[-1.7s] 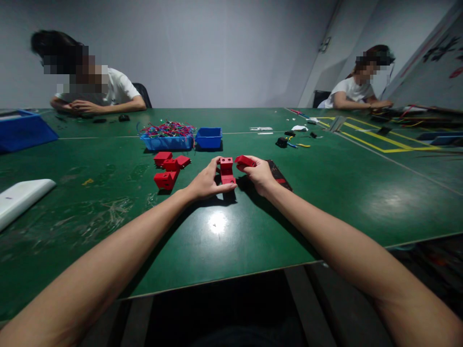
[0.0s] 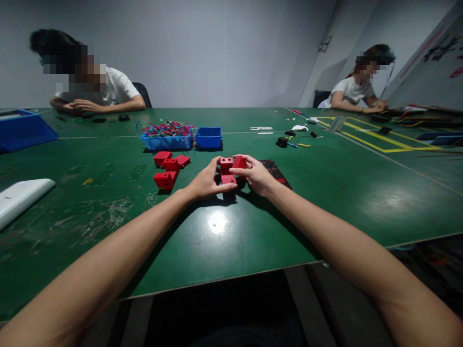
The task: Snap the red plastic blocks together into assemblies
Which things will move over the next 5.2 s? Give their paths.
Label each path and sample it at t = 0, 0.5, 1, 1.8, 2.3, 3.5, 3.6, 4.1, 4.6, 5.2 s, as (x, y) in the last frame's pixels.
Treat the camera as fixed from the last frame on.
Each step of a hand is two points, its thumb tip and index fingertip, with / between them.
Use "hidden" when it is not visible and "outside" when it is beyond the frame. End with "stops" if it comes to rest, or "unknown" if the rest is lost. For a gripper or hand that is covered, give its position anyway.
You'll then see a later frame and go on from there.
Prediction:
flat red plastic block with curved edge: (239, 163) (239, 160) (232, 166) (232, 168) (232, 168) (232, 171) (232, 171) (231, 173) stops
left hand: (235, 188)/(227, 159) (235, 188)/(227, 160) (234, 188)/(228, 159) (233, 188)/(226, 157) (233, 188)/(227, 157) (233, 190)/(228, 157) (233, 190)/(228, 157) (215, 161)/(216, 157) (213, 170)/(200, 156) (216, 173)/(203, 158)
right hand: (231, 171)/(235, 158) (240, 148)/(237, 160) (229, 167)/(225, 153) (227, 175)/(223, 157) (228, 179)/(224, 159) (228, 168)/(227, 158) (228, 169)/(227, 158) (227, 168)/(227, 162) stops

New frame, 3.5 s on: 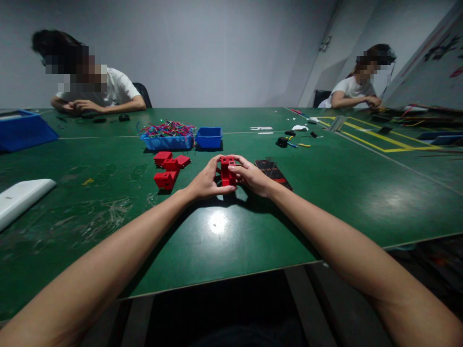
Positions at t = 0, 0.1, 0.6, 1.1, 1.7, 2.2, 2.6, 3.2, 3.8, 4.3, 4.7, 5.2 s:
flat red plastic block with rounded corner: (183, 161) (183, 161) (183, 161) (180, 160) (184, 160) (212, 170) (216, 168) (237, 175) (237, 174) (238, 173) (241, 166) (241, 161)
left hand: (233, 190)/(228, 157) (233, 190)/(228, 157) (215, 161)/(216, 157) (213, 170)/(200, 156) (216, 172)/(203, 158) (213, 167)/(210, 158) (217, 160)/(220, 160) (234, 194)/(229, 159) stops
right hand: (228, 167)/(227, 158) (228, 169)/(227, 158) (227, 168)/(227, 162) (227, 168)/(226, 162) (226, 169)/(225, 163) (225, 170)/(225, 163) (223, 172)/(225, 163) (232, 163)/(230, 162) (232, 180)/(232, 165) (233, 179)/(236, 172) (236, 168)/(239, 168) (235, 162)/(244, 156)

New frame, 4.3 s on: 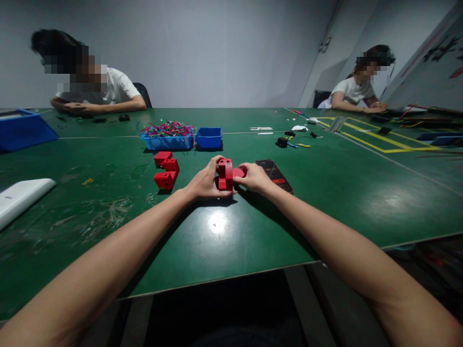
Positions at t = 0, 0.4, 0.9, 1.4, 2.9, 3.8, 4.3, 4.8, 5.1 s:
flat red plastic block with rounded corner: (238, 173) (241, 167) (241, 161) (240, 162) (244, 162) (245, 159) (242, 163) (245, 163) (245, 169)
right hand: (233, 179)/(236, 172) (236, 168)/(239, 169) (234, 163)/(243, 157) (237, 164)/(242, 159) (246, 161)/(244, 157) (238, 168)/(242, 158) (241, 162)/(245, 155) (237, 164)/(243, 155) (246, 155)/(246, 157)

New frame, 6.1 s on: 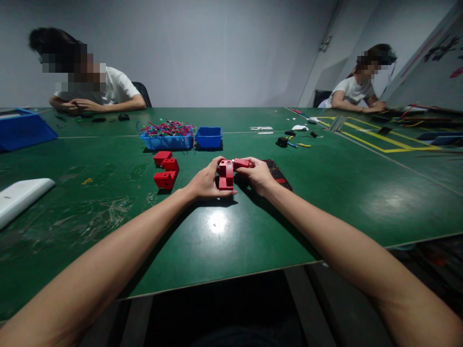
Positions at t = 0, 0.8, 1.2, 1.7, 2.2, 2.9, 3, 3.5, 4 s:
right hand: (235, 171)/(237, 162) (236, 163)/(237, 160) (235, 160)/(241, 161) (236, 166)/(236, 159) (239, 169)/(237, 158) (234, 164)/(241, 156) (234, 164)/(240, 157) (236, 170)/(240, 155) (242, 169)/(239, 156)

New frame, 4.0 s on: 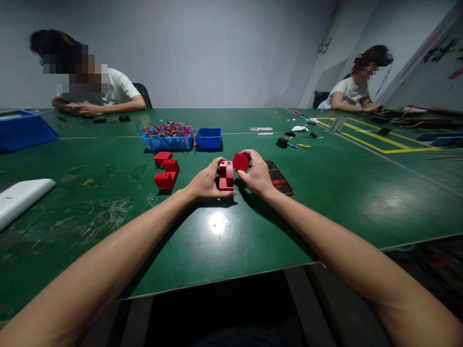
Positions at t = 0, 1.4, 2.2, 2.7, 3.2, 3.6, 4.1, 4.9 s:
flat red plastic block with rounded corner: (241, 162) (241, 160) (244, 159) (245, 160) (244, 163) (244, 164) (243, 159) (223, 164)
left hand: (235, 195)/(228, 161) (234, 194)/(227, 161) (235, 195)/(227, 161) (234, 195)/(227, 161) (235, 195)/(227, 162) (235, 188)/(224, 166) (234, 183)/(220, 162) (228, 185)/(224, 160)

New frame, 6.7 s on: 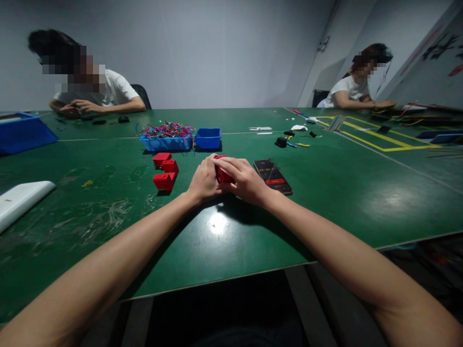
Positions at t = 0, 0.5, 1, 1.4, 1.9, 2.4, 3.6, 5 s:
red stepped plastic block with holes: (220, 176) (222, 176) (224, 178) (225, 179) (228, 184) stops
left hand: (229, 186)/(222, 158) (230, 188)/(227, 159) (230, 189)/(226, 157) (229, 189)/(225, 156) (235, 196)/(228, 157) (227, 169)/(225, 159) stops
right hand: (218, 184)/(210, 162) (219, 179)/(213, 161) (219, 185)/(221, 162) (219, 183)/(222, 160) (220, 183)/(224, 163) (221, 181)/(225, 163) (221, 185)/(220, 165) (223, 178)/(223, 160)

